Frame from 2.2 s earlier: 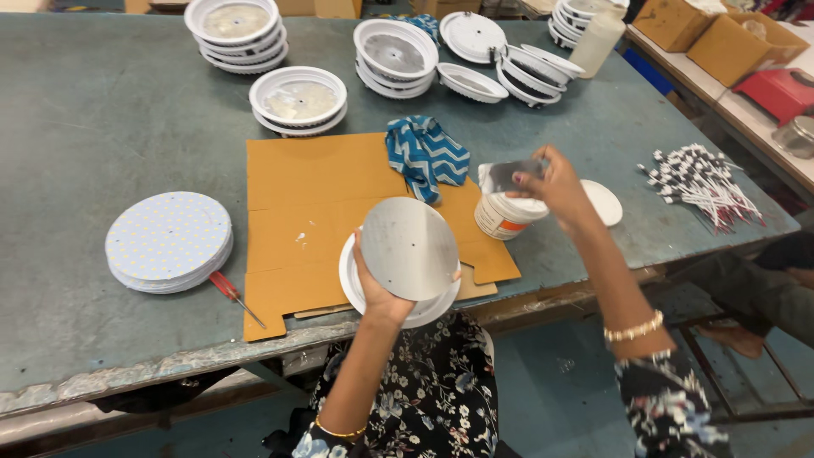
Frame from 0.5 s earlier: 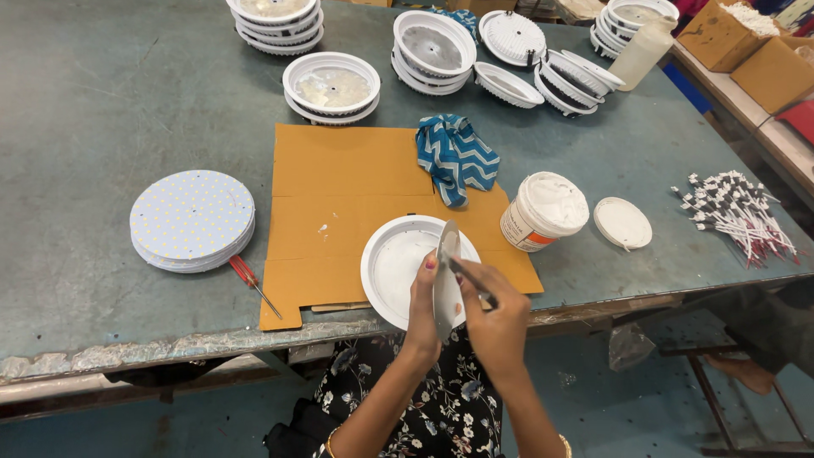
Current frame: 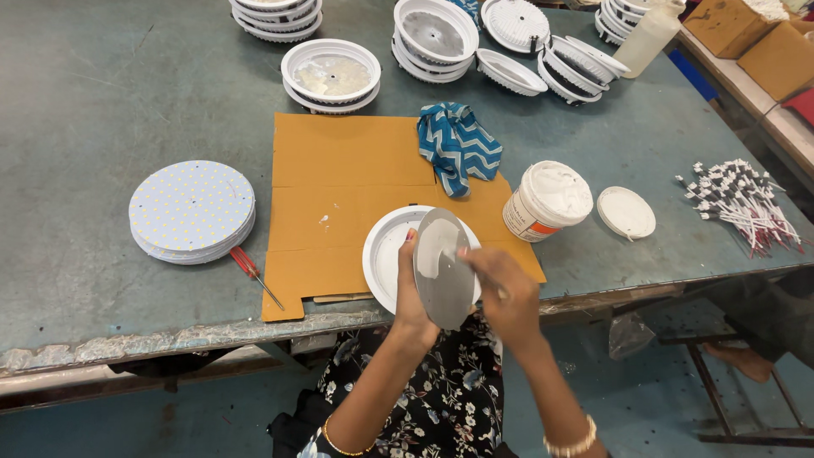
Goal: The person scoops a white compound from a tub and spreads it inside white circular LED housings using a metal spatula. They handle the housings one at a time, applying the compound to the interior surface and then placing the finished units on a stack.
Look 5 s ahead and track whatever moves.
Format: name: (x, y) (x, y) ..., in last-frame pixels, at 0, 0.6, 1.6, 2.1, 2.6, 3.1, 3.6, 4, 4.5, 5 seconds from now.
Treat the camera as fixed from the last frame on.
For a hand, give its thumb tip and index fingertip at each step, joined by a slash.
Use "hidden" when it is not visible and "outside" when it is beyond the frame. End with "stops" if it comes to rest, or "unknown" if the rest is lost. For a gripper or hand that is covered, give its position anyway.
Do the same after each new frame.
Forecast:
metal spatula: (468, 265) (472, 297) (485, 307) (489, 261) (472, 292) (453, 291) (479, 256) (453, 313) (466, 308) (477, 280)
round LED board with metal back: (443, 268) (429, 277) (460, 255) (442, 256) (445, 256) (442, 258) (455, 270) (437, 267) (433, 267) (438, 277)
left hand: (407, 237)/(453, 236) (381, 239)/(433, 231) (459, 260)/(454, 217) (415, 252)/(438, 225) (421, 252)/(441, 230) (403, 236)/(445, 229) (416, 242)/(458, 238) (397, 243)/(435, 229) (394, 251)/(432, 235) (402, 264)/(445, 251)
right hand: (478, 271)/(463, 252) (484, 296)/(466, 275) (473, 305)/(474, 298) (483, 262)/(484, 255) (462, 290)/(462, 282) (458, 290)/(439, 270) (482, 268)/(466, 244) (470, 316)/(455, 292) (470, 306)/(459, 288) (475, 280)/(473, 266)

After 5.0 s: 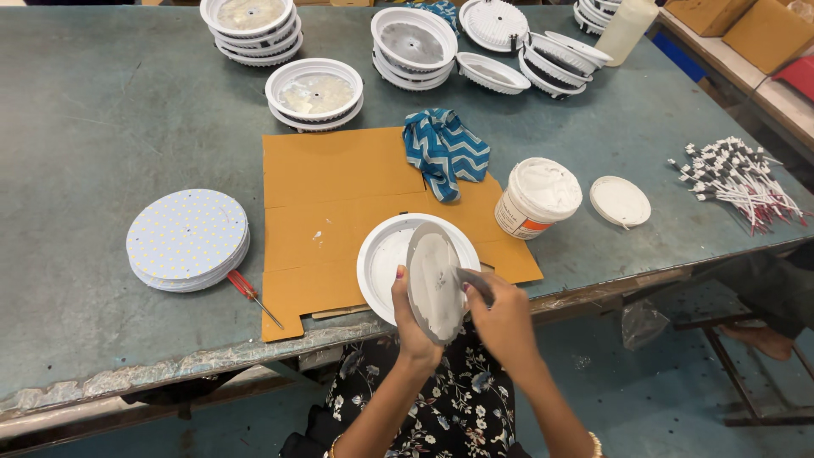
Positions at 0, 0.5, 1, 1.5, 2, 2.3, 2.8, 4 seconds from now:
metal spatula: (473, 282) (472, 250) (479, 262) (493, 273) (512, 249) (512, 250) (517, 248) (519, 253)
round LED board with metal back: (435, 282) (447, 288) (452, 292) (402, 260) (420, 271) (420, 269) (379, 250) outside
white circular LED housing: (417, 271) (417, 271) (417, 271) (417, 271) (417, 271) (420, 270) (377, 251) outside
left hand: (396, 273)/(439, 256) (416, 279)/(444, 267) (408, 277)/(452, 264) (356, 247)/(397, 224) (457, 307)/(447, 253) (386, 255)/(361, 238) (319, 261)/(320, 262) (322, 130)/(280, 105)
right hand: (471, 282)/(468, 268) (462, 253)/(464, 247) (476, 282)/(460, 254) (495, 286)/(485, 265) (516, 254)/(511, 246) (519, 255)/(513, 247) (521, 250)/(519, 247) (523, 258)/(522, 253)

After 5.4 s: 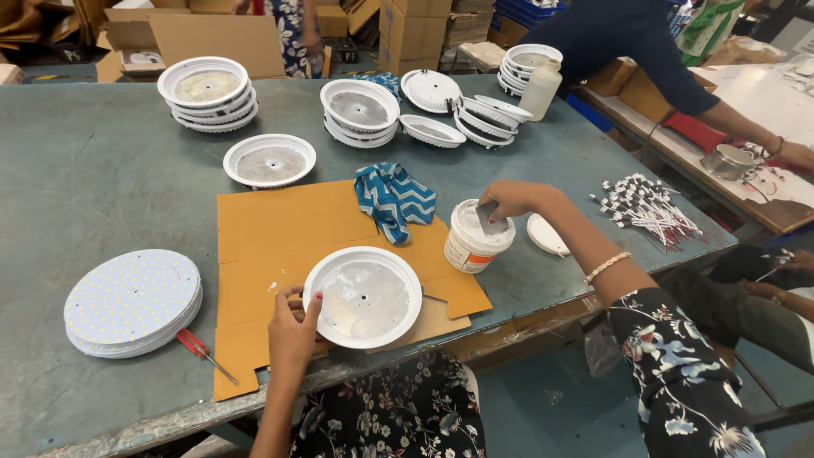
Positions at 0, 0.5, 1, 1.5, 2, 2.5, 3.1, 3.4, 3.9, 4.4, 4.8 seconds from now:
metal spatula: (491, 218) (488, 215) (491, 210) (485, 210) (385, 274) (401, 317) (423, 271) (407, 279) (390, 341) (422, 295) (419, 344)
white circular LED housing: (362, 298) (364, 298) (367, 301) (378, 296) (377, 293) (380, 303) (390, 308) stops
left hand: (317, 300)/(299, 294) (326, 274)/(322, 270) (328, 283)/(327, 270) (334, 273)/(343, 265) (340, 282)/(342, 268) (334, 280)/(347, 272) (373, 296)/(372, 273) (377, 292)/(376, 267) (366, 274)/(377, 261) (360, 276)/(372, 263) (370, 290)/(372, 272)
right hand: (493, 222)/(481, 210) (482, 222)/(475, 204) (483, 209)/(488, 196) (486, 207)/(489, 202) (390, 295)/(380, 271) (407, 326)/(394, 308) (415, 272)/(418, 278) (401, 282)/(399, 273) (409, 343)/(380, 328) (441, 314)/(426, 300) (427, 347)/(422, 336)

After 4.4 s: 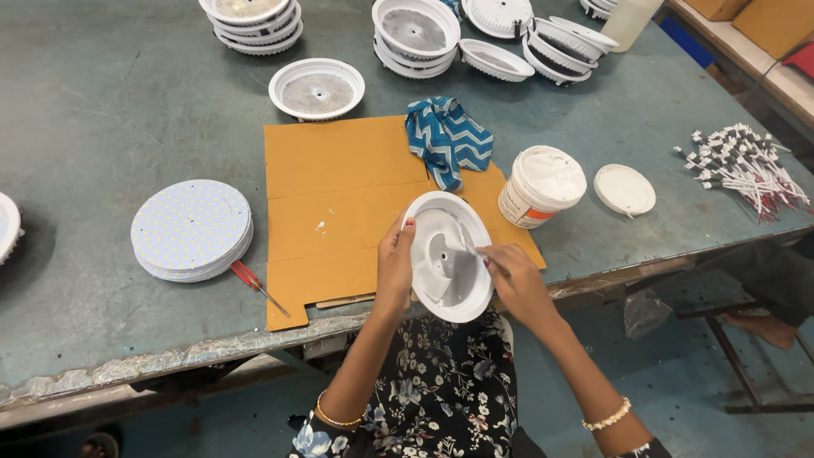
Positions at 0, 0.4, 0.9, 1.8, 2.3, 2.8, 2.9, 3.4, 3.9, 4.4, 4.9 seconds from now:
metal spatula: (472, 247) (465, 296) (473, 272) (459, 245) (479, 243) (422, 290) (431, 308) (435, 281) (450, 272) (470, 258) (472, 286)
white circular LED housing: (448, 256) (451, 265) (453, 272) (448, 272) stops
left hand: (410, 222)/(421, 210) (420, 240)/(422, 220) (424, 260)/(421, 233) (413, 257)/(413, 234) (411, 259)/(414, 236) (400, 244)/(409, 231) (398, 241)/(412, 228) (398, 234)/(411, 220) (400, 236)/(408, 223) (398, 240)/(406, 225) (401, 249)/(409, 229)
right hand: (490, 268)/(476, 253) (474, 301)/(468, 289) (471, 271)/(466, 266) (468, 256)/(463, 234) (472, 242)/(480, 249) (440, 302)/(418, 283) (455, 313)/(427, 295) (451, 296)/(430, 275) (461, 280)/(449, 262) (476, 267)/(466, 252) (476, 296)/(472, 279)

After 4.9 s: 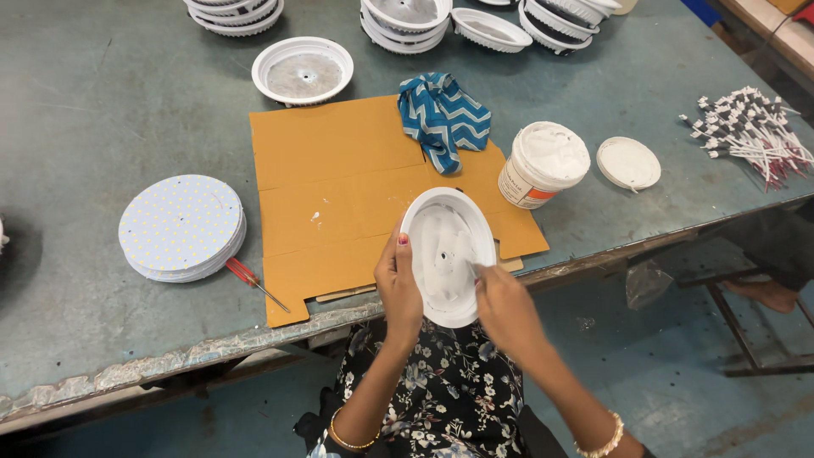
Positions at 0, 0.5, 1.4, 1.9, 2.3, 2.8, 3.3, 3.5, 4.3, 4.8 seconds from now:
metal spatula: (476, 271) (442, 262) (452, 226) (448, 216) (440, 250) (559, 132) (547, 147) (550, 139) stops
white circular LED housing: (446, 257) (447, 262) (445, 257) (451, 261) (421, 246) stops
round LED board with metal back: (181, 221) (181, 221) (181, 221) (181, 221) (181, 221) (181, 221) (177, 221) (178, 221) (141, 199) (295, 230)
left hand: (402, 238)/(409, 216) (401, 245)/(406, 222) (394, 235)/(401, 216) (394, 236)/(404, 218) (365, 220)/(373, 208) (255, 199)/(153, 166) (240, 211)/(176, 177) (240, 209)/(173, 178) (169, 170)/(128, 155) (189, 224)/(257, 176)
right hand: (480, 281)/(475, 264) (442, 271)/(433, 244) (466, 242)/(457, 219) (447, 220)/(448, 216) (458, 260)/(445, 242) (564, 145)/(550, 117) (548, 153)/(534, 130) (546, 144)/(544, 121) (547, 140)/(552, 120) (547, 135)/(572, 112)

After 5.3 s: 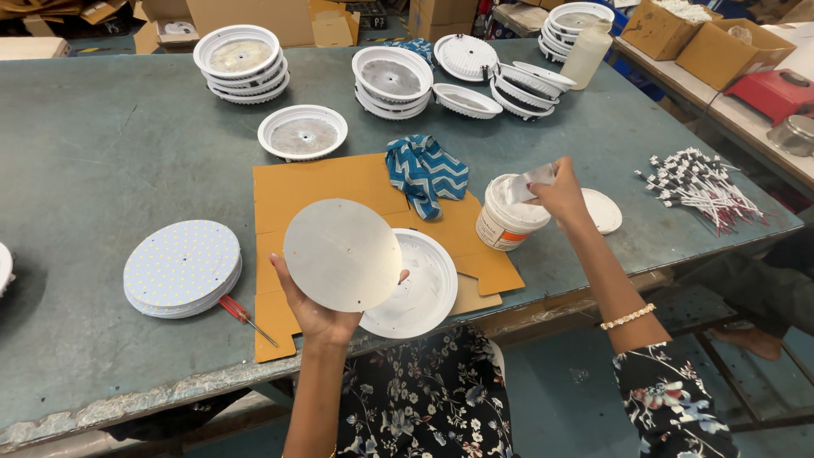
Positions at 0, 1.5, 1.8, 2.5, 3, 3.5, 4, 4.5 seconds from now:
metal spatula: (533, 183) (412, 244) (411, 266) (434, 261) (454, 261) (442, 268) (462, 262) (449, 273)
round LED board with metal back: (342, 254) (419, 251) (412, 260) (410, 281) (407, 281) (409, 284) (416, 285) (416, 288)
left hand: (272, 260)/(322, 221) (375, 250)/(409, 234) (369, 256)/(404, 242) (386, 273)/(415, 266) (378, 290)/(407, 259) (390, 292)/(413, 256) (401, 300)/(422, 257) (407, 285)/(423, 257)
right hand: (530, 185)/(547, 170) (428, 274)/(410, 243) (433, 298)/(411, 270) (426, 266)/(421, 248) (448, 260)/(452, 257) (433, 269)/(437, 259) (453, 258)/(459, 257) (434, 274)/(437, 263)

